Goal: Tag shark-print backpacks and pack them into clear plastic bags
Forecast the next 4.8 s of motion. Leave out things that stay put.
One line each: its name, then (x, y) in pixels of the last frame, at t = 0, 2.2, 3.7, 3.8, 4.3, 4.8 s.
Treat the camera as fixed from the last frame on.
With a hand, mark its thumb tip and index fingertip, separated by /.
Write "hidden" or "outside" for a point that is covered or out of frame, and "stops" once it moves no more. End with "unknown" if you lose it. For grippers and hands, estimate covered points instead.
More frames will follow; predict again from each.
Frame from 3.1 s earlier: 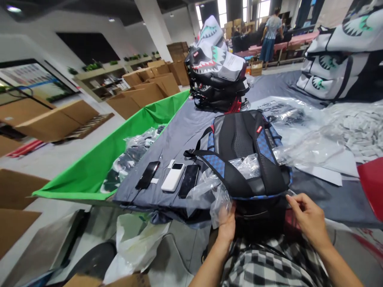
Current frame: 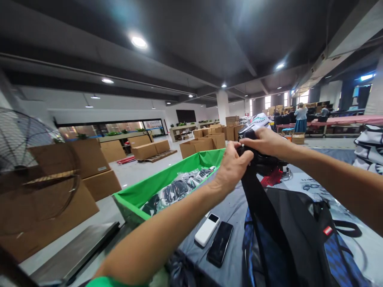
blue checkered black backpack: (293, 239) (292, 234) (287, 230) (284, 230) (281, 225) (282, 244)
left hand: (251, 154)/(244, 149) (314, 205)/(313, 207) unknown
right hand: (239, 142)/(251, 148) (313, 192)/(318, 194) (278, 193)/(284, 192) (279, 194)/(285, 191) (284, 200)/(285, 194) (288, 216)/(287, 210)

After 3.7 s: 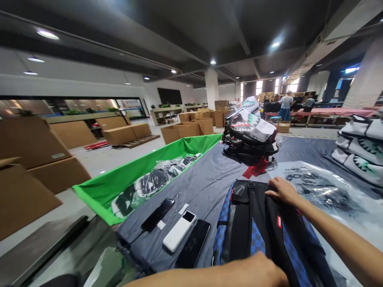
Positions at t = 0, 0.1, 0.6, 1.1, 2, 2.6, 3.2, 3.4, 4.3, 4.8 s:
blue checkered black backpack: (269, 231) (266, 228) (264, 221) (263, 244) (269, 244) (264, 226) (264, 236) (264, 251) (269, 270) (268, 269)
right hand: (263, 190)/(270, 187) (264, 190)/(270, 186) (269, 196)/(271, 189) (271, 215)/(271, 208) (277, 202)/(271, 194) unknown

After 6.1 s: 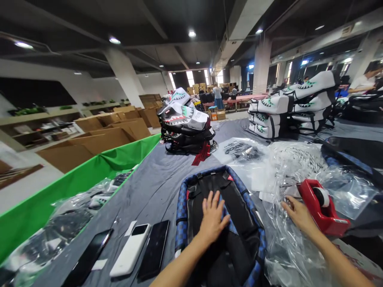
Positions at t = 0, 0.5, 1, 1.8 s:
clear plastic bag: (293, 231) (266, 205) (235, 233) (243, 210)
left hand: (230, 213)/(226, 199) (228, 189)/(227, 196) (181, 245)/(185, 247) (199, 234)/(197, 235)
right hand: (281, 200)/(280, 199) (277, 174)/(276, 172) (263, 207)/(258, 191) (263, 178)/(261, 176)

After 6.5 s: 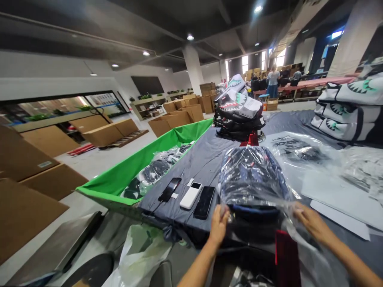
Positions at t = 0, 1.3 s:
blue checkered black backpack: (251, 187) (250, 175)
left hand: (225, 212)/(223, 212) (301, 251)/(298, 252)

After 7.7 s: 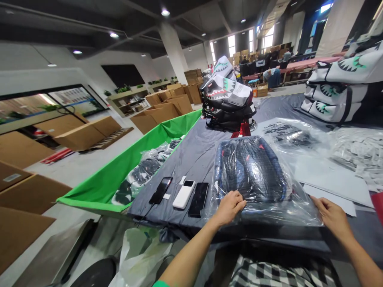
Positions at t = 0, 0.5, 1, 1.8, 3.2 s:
piece of clear tape: hidden outside outside (271, 206) hidden
left hand: (246, 201)/(241, 211) (246, 201)/(241, 210) (248, 202)/(239, 211) (246, 201)/(240, 210) (232, 215)/(224, 207)
right hand: (308, 196)/(315, 209) outside outside (272, 215)/(287, 215) (259, 209)/(272, 205)

